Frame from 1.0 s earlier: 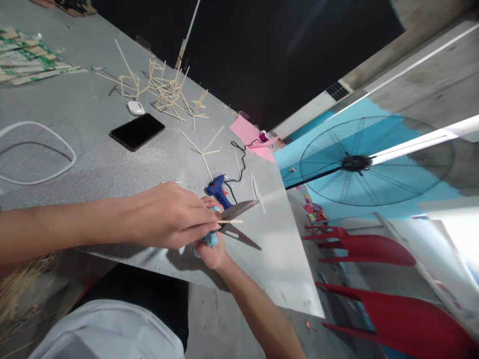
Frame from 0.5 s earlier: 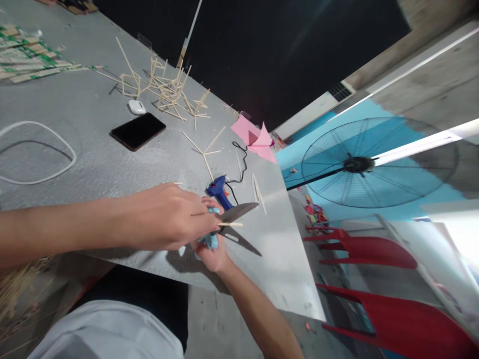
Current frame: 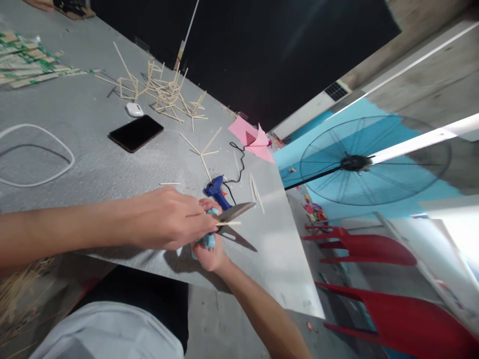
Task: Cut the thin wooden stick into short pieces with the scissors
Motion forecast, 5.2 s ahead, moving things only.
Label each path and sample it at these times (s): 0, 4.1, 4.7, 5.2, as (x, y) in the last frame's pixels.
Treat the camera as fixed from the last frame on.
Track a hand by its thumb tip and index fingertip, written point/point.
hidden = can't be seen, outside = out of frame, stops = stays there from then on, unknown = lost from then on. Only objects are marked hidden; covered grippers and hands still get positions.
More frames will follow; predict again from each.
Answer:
scissors with light blue handles: hidden (234, 208) (211, 222) (210, 218)
thin wooden stick: (228, 223) (224, 211) (208, 222) (204, 231)
left hand: (203, 226)/(201, 234) (217, 212)/(204, 236) (207, 227)/(191, 235) (199, 234)/(194, 237)

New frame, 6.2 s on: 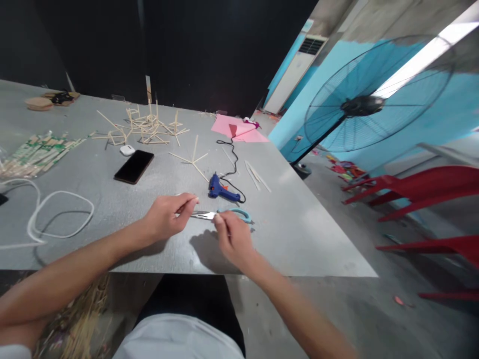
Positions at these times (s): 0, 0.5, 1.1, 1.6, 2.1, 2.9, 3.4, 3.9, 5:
thin wooden stick: (195, 200) (189, 194) (155, 163) (168, 176) (177, 187) (191, 204) (192, 209) (191, 212) hidden
left hand: (195, 202)/(197, 206) (193, 195)/(198, 200) (164, 161)/(160, 160) (176, 174)/(177, 182) (172, 175)/(174, 181) (194, 212)/(189, 214) (195, 217)/(190, 219) (196, 221)/(191, 224) (175, 198)/(170, 192)
right hand: (217, 219)/(211, 226) (249, 256)/(242, 266) (217, 343)/(212, 352) (267, 346)/(262, 356) (259, 287)/(247, 271) (194, 207)/(188, 206) (198, 208)/(192, 207) (197, 213)/(190, 214) (208, 197)/(201, 209)

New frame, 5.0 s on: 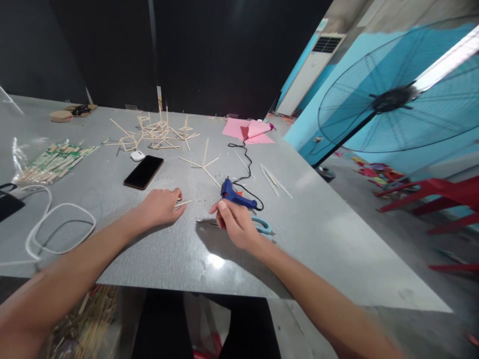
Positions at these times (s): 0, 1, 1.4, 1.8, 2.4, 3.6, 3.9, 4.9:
short thin wooden stick: (183, 203) hidden hidden (192, 218) (192, 217) (199, 218) (198, 210) (198, 217)
left hand: (184, 205)/(179, 198) (203, 206)/(197, 215) (199, 210)/(205, 205) (207, 202)/(216, 197) (206, 201)/(211, 193) (212, 210)/(221, 220) (211, 203)/(219, 212) (213, 205)/(217, 216)
right hand: (220, 204)/(212, 217) (199, 220)/(202, 199) (198, 220)/(202, 198) (195, 223)/(199, 200) (192, 226)/(199, 196) (194, 229)/(201, 201) (194, 228)/(198, 198) (196, 228)/(195, 204)

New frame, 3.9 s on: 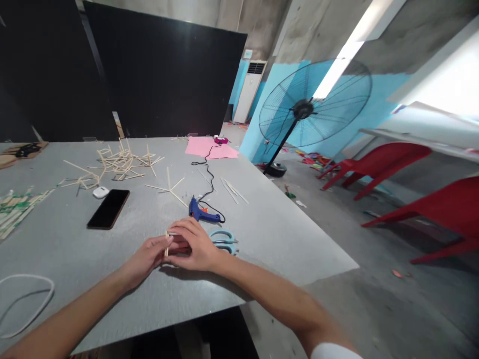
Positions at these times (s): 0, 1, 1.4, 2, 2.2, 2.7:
thin wooden stick: (167, 245) (168, 249) (186, 221) (239, 193) (237, 194) hidden
short thin wooden stick: (165, 246) (166, 251) (184, 222) (238, 194) (235, 196) hidden
left hand: (177, 236)/(187, 240) (178, 238)/(186, 244) (164, 206)/(168, 209) unknown
right hand: (166, 262)/(165, 233) (169, 261)/(165, 238) (185, 233)/(186, 211) (246, 200)/(239, 188) (244, 203)/(235, 192) (243, 207)/(236, 196)

